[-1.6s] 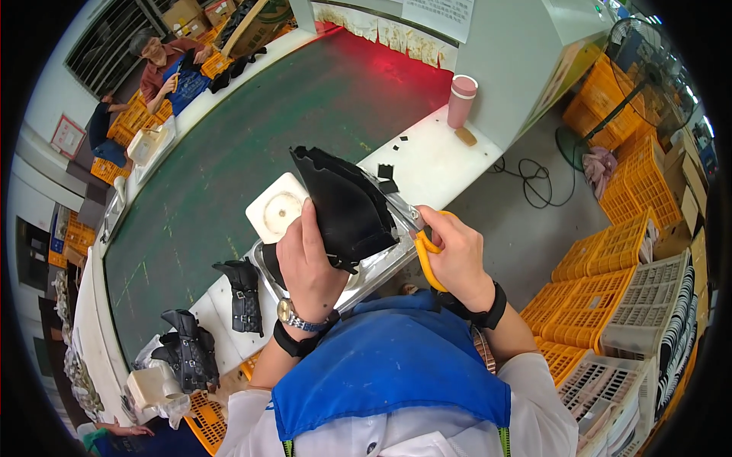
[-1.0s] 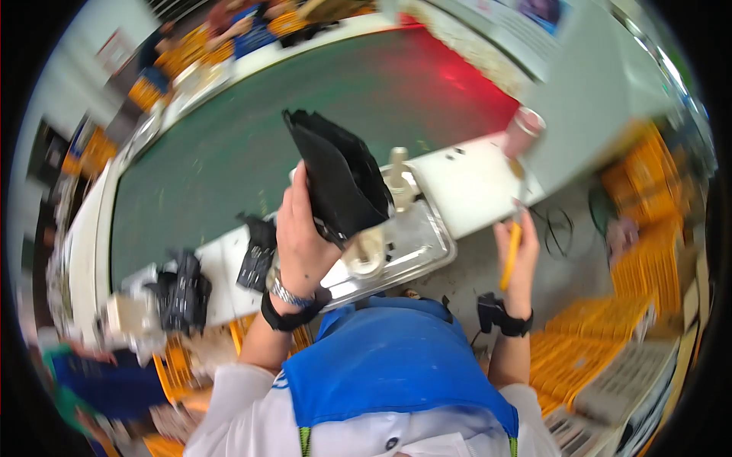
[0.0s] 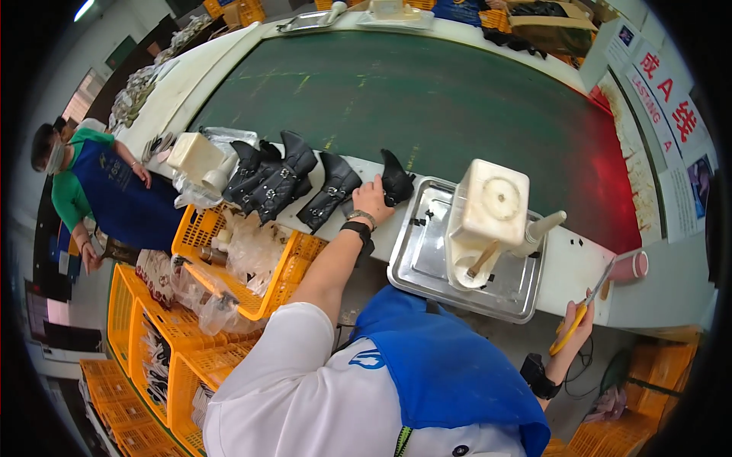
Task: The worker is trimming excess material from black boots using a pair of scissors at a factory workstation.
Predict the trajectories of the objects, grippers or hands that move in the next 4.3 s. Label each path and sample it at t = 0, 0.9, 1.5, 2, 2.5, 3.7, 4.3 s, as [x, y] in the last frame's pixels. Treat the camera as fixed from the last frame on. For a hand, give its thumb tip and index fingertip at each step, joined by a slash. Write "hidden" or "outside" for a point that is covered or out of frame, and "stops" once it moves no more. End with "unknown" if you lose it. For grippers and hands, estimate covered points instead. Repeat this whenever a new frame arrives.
yellow-handled scissors: [584, 308] [547, 281] [546, 278] [557, 284] [557, 298] [592, 322] [609, 335]
black buckled boot upper: [389, 185] [540, 234] [544, 237] [557, 242] [571, 257] [568, 247] [541, 269]
left hand: [390, 208]/[376, 175] [491, 256]/[519, 219] [493, 261]/[523, 222] [503, 260]/[539, 226] [517, 268]/[555, 239] [532, 274]/[552, 214] [516, 259]/[531, 256]
right hand: [573, 303]/[588, 291] [539, 290]/[563, 269] [539, 288]/[563, 269] [553, 291]/[578, 273] [553, 302]/[576, 286] [586, 321]/[611, 303] [609, 348]/[620, 320]

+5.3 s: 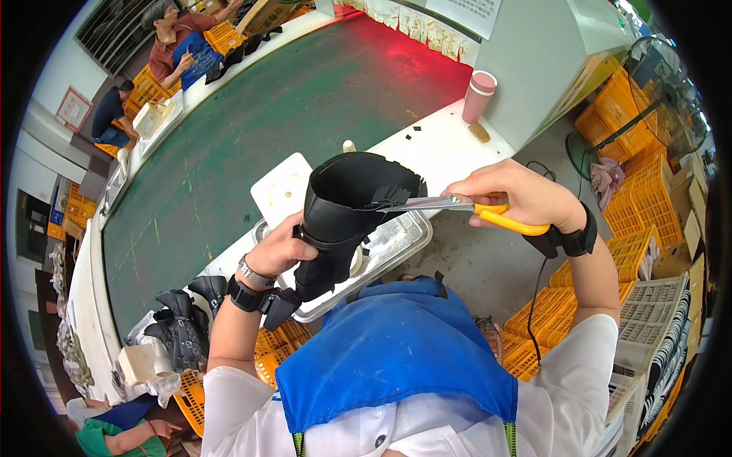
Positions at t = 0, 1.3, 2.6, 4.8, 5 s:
yellow-handled scissors: [469, 206] [448, 158] [438, 171] stops
black buckled boot upper: [345, 221] [239, 279] [242, 291] stops
left hand: [310, 256]/[342, 216] [263, 289]/[231, 277] [207, 336]/[175, 328] [217, 326]/[183, 319] [202, 320]/[169, 309]
right hand: [476, 222]/[448, 197] [446, 169]/[450, 153] [398, 185]/[397, 169] unknown

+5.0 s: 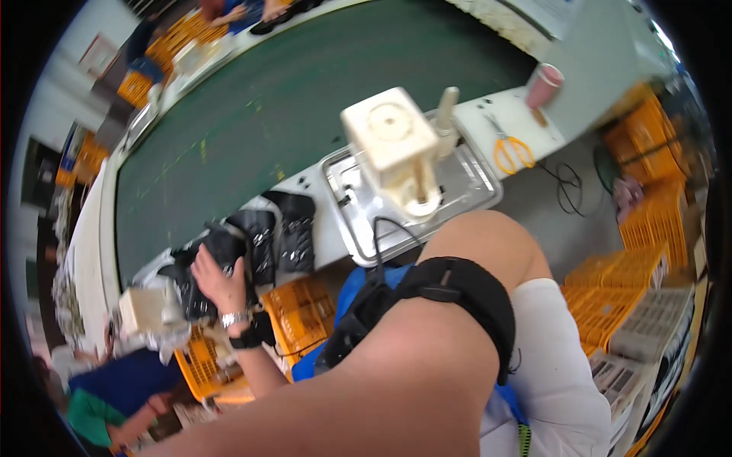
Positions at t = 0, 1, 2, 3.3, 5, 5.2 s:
large cardboard box with flaps: hidden [687, 299] [687, 299] [690, 293] [675, 311] [675, 311]
bunch of black boot uppers: hidden hidden hidden [701, 308] [669, 350] [669, 351]
left hand: [235, 266]/[198, 249] [630, 233]/[645, 228] [691, 232]/[695, 237] [700, 263]/[700, 276] [682, 341]/[680, 356] [682, 341]/[681, 352]

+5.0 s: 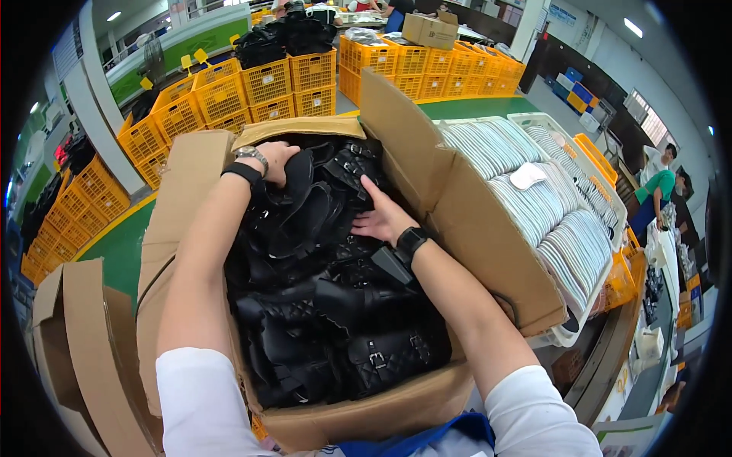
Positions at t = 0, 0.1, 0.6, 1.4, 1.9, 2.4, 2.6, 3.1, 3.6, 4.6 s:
bunch of black boot uppers: [318, 194] [323, 194] [321, 185] [671, 254] [699, 296] [696, 273] [693, 262] [681, 248] [662, 244] [628, 273]
left hand: [281, 185]/[297, 155] [285, 184]/[295, 160] [297, 209]/[305, 176] unknown
right hand: [363, 180]/[379, 195] [356, 184]/[377, 194] [350, 204]/[368, 189] unknown

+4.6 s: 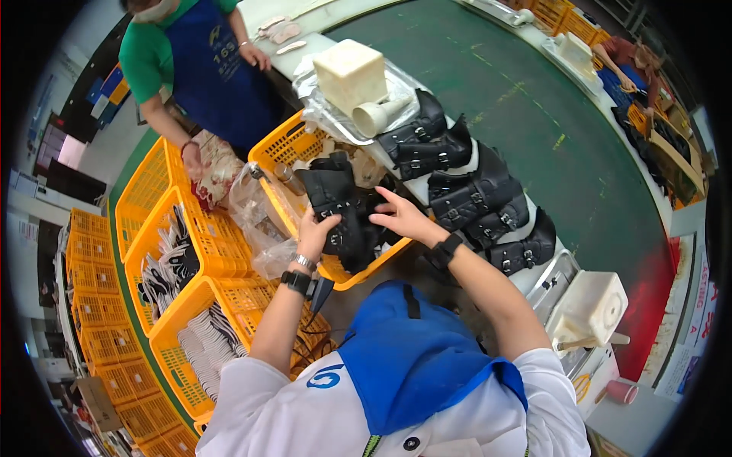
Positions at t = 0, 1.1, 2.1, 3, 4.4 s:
yellow-handled scissors: [583, 384] [583, 384] [551, 386] [540, 359] [547, 353]
black buckled boot upper: [335, 206] [576, 253] [586, 293] [546, 315] [541, 305]
left hand: [340, 217]/[334, 203] [565, 248]/[569, 229] [552, 294]/[584, 272] [545, 310]/[540, 301] [542, 300]/[534, 296]
right hand: [374, 222]/[378, 190] [579, 363]/[580, 358] [550, 376]/[569, 367] [529, 368]/[546, 345] [541, 357]/[542, 343]

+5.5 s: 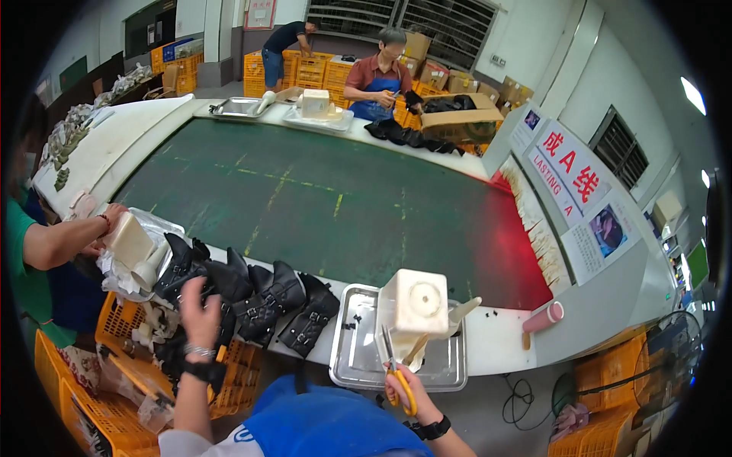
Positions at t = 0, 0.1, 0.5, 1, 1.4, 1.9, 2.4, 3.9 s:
yellow-handled scissors: [395, 372] [392, 371] [379, 369] [377, 363] [370, 305] [403, 303] [410, 316] [395, 386]
black buckled boot upper: hidden hidden hidden hidden [235, 283] [352, 298] [350, 297] [334, 361]
left hand: [212, 299]/[202, 281] [163, 314]/[151, 301] [206, 396]/[196, 388] [149, 369]/[148, 372] [202, 276]/[196, 302] [329, 264]/[317, 286] [341, 338]/[332, 271] [332, 359]/[337, 347]
right hand: [388, 377]/[384, 367] [383, 375]/[381, 363] [371, 375]/[369, 364] [367, 372]/[367, 358] [344, 338]/[357, 291] [380, 309]/[390, 288] [388, 325]/[396, 307] [386, 394]/[387, 372]

